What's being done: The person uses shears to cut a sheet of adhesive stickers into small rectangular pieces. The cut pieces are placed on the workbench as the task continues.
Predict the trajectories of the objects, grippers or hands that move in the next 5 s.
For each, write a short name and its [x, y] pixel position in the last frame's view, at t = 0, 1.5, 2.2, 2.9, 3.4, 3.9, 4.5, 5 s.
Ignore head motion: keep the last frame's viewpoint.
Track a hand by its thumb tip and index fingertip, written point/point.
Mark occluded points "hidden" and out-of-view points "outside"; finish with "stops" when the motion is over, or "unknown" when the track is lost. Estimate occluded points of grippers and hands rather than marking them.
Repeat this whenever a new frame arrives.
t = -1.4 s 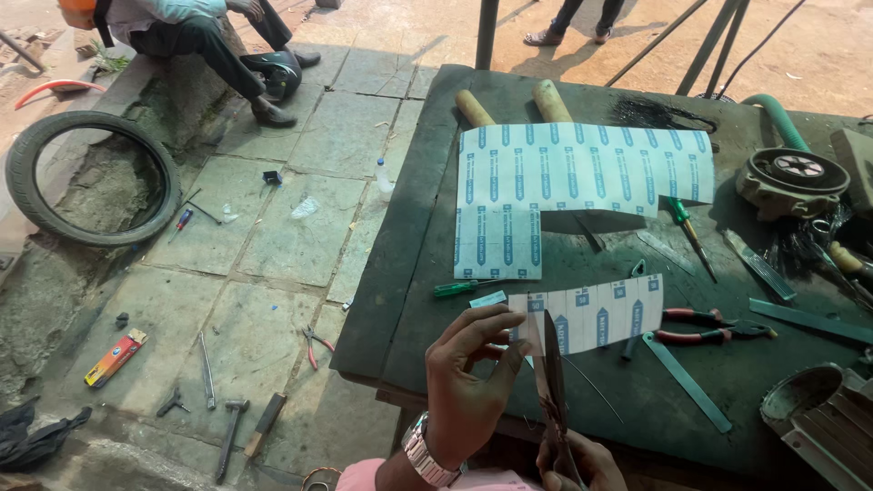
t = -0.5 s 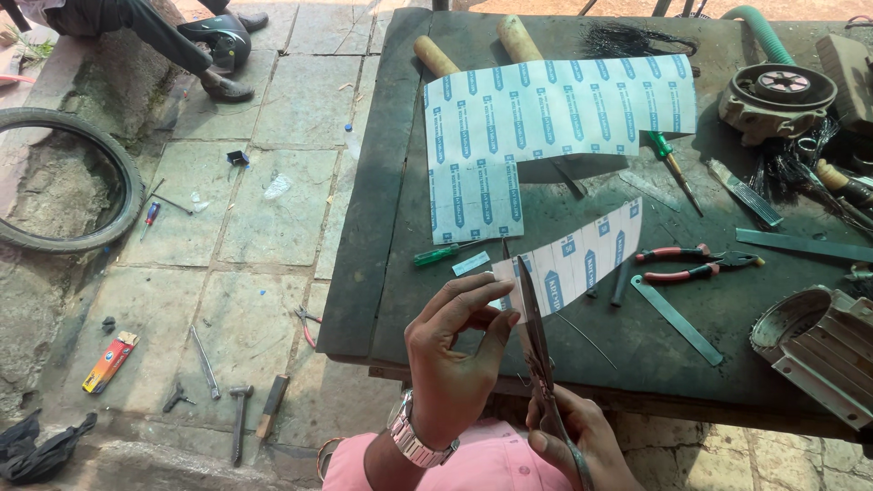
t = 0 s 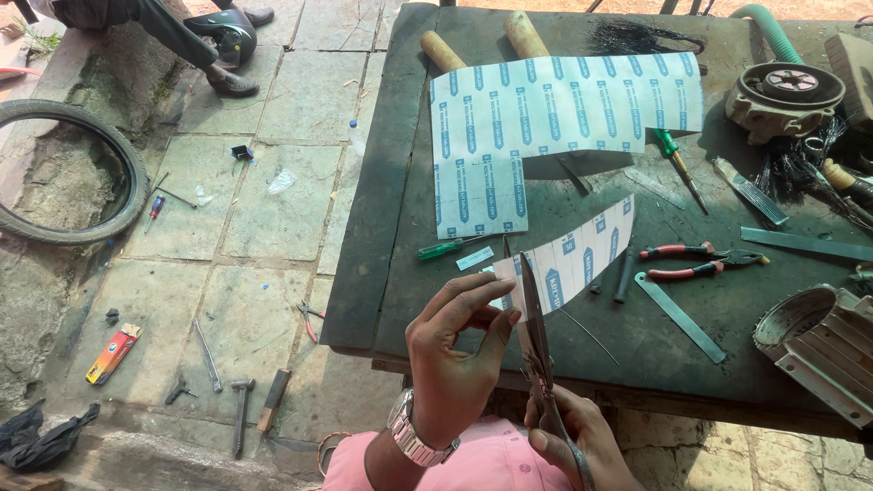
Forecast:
white and blue sticker strip: [570, 263] [583, 272] [590, 275] [599, 272] [593, 271] [595, 270] [625, 293] [606, 273]
left hand: [515, 313]/[510, 281] [522, 327]/[514, 288] [526, 331]/[518, 292] [526, 334]/[519, 292] [528, 335]/[521, 293] [531, 337]/[524, 292] [544, 355]/[544, 306] [551, 349]/[549, 301]
right hand: [529, 429]/[534, 425] [533, 434]/[538, 433] [526, 430]/[537, 434] [526, 427]/[540, 440] [525, 426]/[538, 439] [524, 426]/[543, 441] [533, 419]/[540, 427] [537, 414]/[542, 425]

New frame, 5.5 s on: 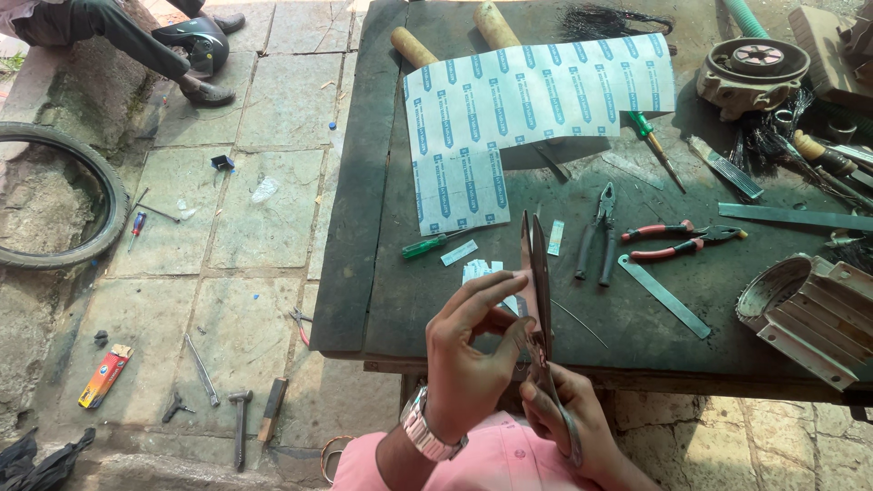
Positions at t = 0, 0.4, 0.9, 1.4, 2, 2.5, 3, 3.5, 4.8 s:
large metal shears: [540, 334] [553, 319] [555, 327] [554, 325] [554, 329] [543, 325] [538, 324] [543, 328] [536, 345]
white and blue sticker strip: [532, 270] [524, 292] [524, 292] [524, 292] [524, 292] [524, 292] [524, 292] [531, 294] [549, 266]
left hand: [526, 325]/[522, 280] [485, 292]/[477, 257] [511, 370]/[509, 322] [528, 346]/[498, 304] [525, 343]/[501, 313] [519, 345]/[482, 323] [514, 339]/[493, 324] [516, 342]/[494, 312] [502, 317]/[492, 289]
right hand: [529, 384]/[531, 400] [542, 353]/[552, 372] [544, 359]/[553, 380] [544, 360]/[552, 378] [553, 357]/[558, 380] [543, 348]/[555, 374] [542, 349]/[557, 372] [543, 353]/[558, 377] [541, 420]/[538, 407]

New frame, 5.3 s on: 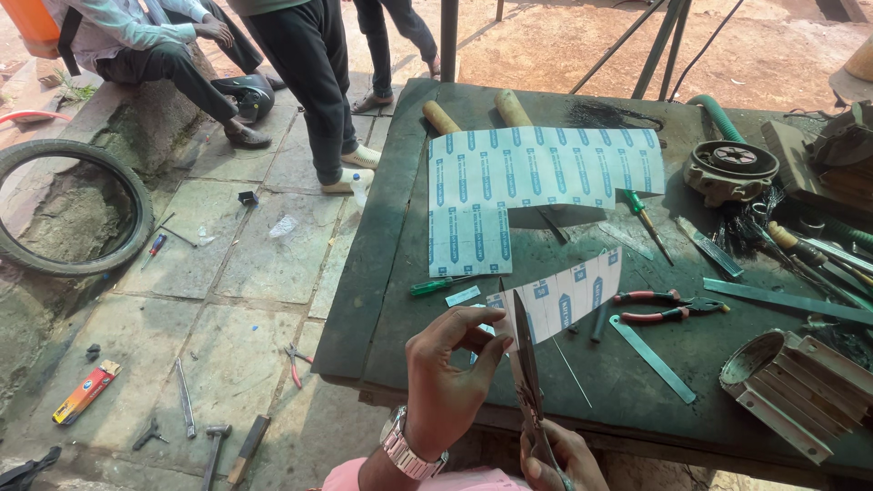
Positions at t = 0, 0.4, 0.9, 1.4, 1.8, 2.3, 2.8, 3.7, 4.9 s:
white and blue sticker strip: [559, 300] [556, 301] [553, 307] [562, 307] [563, 303] [564, 303] [569, 305] [584, 305] [583, 306]
left hand: [507, 339]/[500, 313] [508, 340]/[504, 322] [509, 343]/[507, 321] [513, 343]/[507, 316] [510, 350]/[504, 315] [513, 350]/[507, 314] [514, 352]/[510, 316] [514, 356]/[510, 317] [523, 364]/[518, 321]
right hand: [527, 457]/[530, 455] [525, 462]/[530, 457] [523, 458]/[526, 457] [524, 451]/[528, 457] [523, 450]/[534, 458] [527, 449]/[537, 462] [524, 449]/[537, 464] stops

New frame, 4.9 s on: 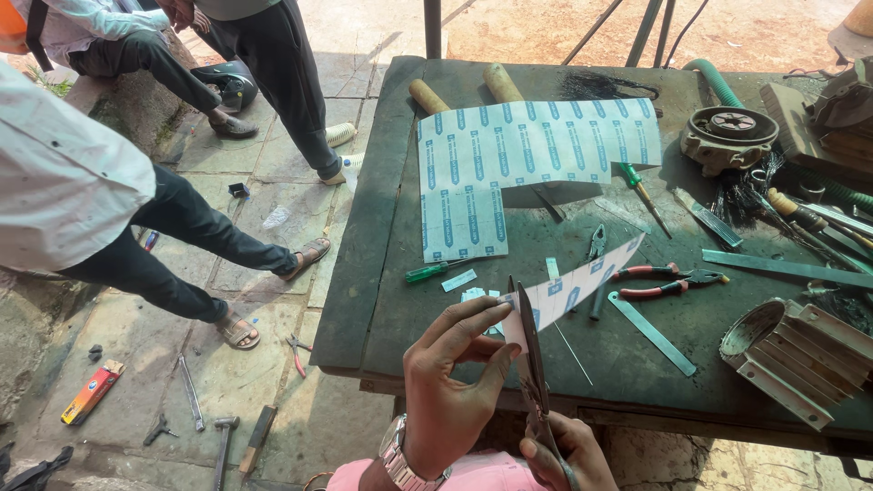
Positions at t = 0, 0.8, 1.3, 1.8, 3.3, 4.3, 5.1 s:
large metal shears: [533, 381] [540, 374] [539, 376] [536, 377] [589, 375] [668, 419] [609, 406]
white and blue sticker strip: [573, 288] [604, 306] [595, 300] [585, 298] [638, 346] [661, 325] [605, 294]
left hand: [514, 350]/[507, 307] [532, 367]/[526, 323] [534, 368]/[528, 322] [534, 368]/[529, 321] [579, 357]/[574, 341] [618, 360]/[617, 356] [556, 309]/[558, 297]
right hand: [524, 440]/[537, 450] [532, 436]/[537, 443] [531, 434]/[536, 443] [529, 433]/[538, 444] [574, 416]/[580, 434] [647, 448]/[652, 474] [597, 455]/[598, 461]

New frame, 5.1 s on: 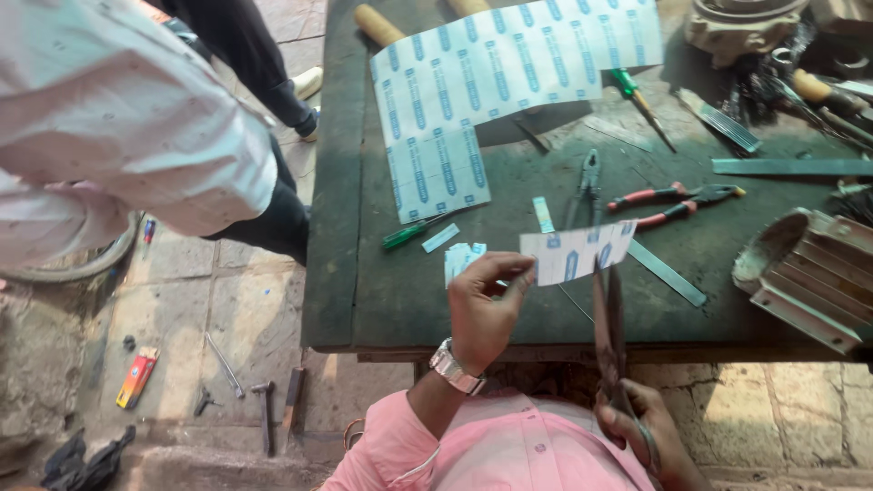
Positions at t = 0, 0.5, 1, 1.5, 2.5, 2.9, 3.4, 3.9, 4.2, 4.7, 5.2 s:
large metal shears: [610, 355] [531, 354] [515, 346] [519, 344] [523, 349] [523, 351] [524, 351] [523, 352] [523, 352] [522, 351] [527, 344]
white and blue sticker strip: [578, 254] [531, 249] [517, 251] [519, 254] [541, 258] [548, 258] [553, 257] [555, 257] [557, 258] [549, 251] [562, 267]
left hand: [531, 272]/[532, 258] [481, 301]/[470, 277] [467, 309]/[452, 283] [472, 314]/[457, 286] [477, 326]/[458, 286] [477, 328]/[460, 289] [479, 329]/[461, 290] [479, 333]/[459, 289] [478, 335]/[461, 290] [480, 336]/[457, 283] [494, 349]/[482, 296]
right hand: [599, 407]/[602, 410] [525, 427]/[535, 409] [508, 424]/[521, 407] [509, 420]/[522, 408] [513, 420]/[530, 420] [512, 420]/[530, 425] [512, 420]/[532, 426] [511, 419]/[529, 426] [510, 419]/[531, 427] [509, 417]/[529, 427] [512, 415]/[521, 416]

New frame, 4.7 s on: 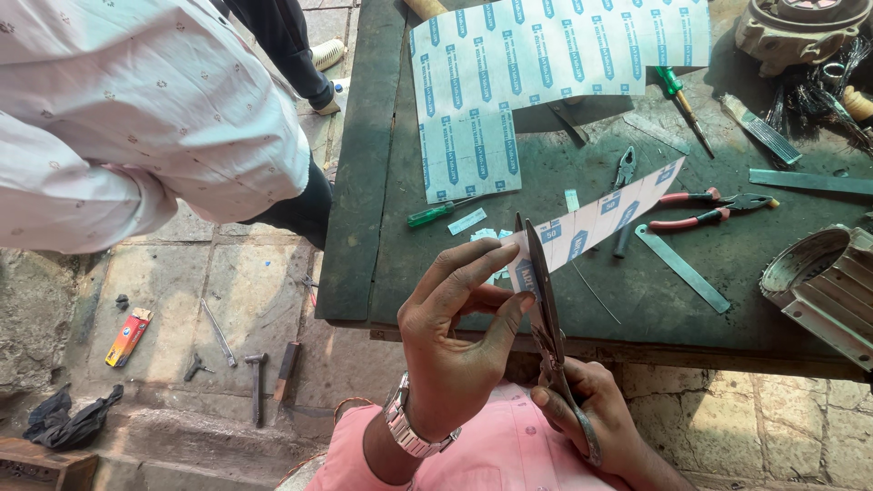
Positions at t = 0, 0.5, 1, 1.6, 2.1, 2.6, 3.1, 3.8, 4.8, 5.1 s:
large metal shears: [548, 327] [555, 321] [555, 320] [557, 321] [561, 314] [570, 303] [584, 292] [632, 315] [543, 314] [534, 315]
white and blue sticker strip: [597, 224] [607, 242] [611, 242] [627, 252] [622, 240] [616, 212] [611, 247] [602, 244] [573, 222] [559, 222]
left hand: [524, 302]/[511, 245] [538, 317]/[533, 261] [540, 314]/[532, 260] [543, 320]/[537, 262] [551, 312]/[543, 253] [565, 287]/[559, 231] [495, 252]/[481, 215] [570, 271]/[575, 237] [500, 260]/[492, 230] [498, 273]/[483, 235]
right hand: [533, 391]/[549, 403] [537, 388]/[543, 391] [539, 386]/[545, 391] [537, 382]/[555, 393] [538, 375]/[551, 389] [548, 357]/[558, 375] [568, 329]/[577, 350] [610, 353]/[616, 374] [533, 387]/[539, 379] [526, 390]/[529, 381]

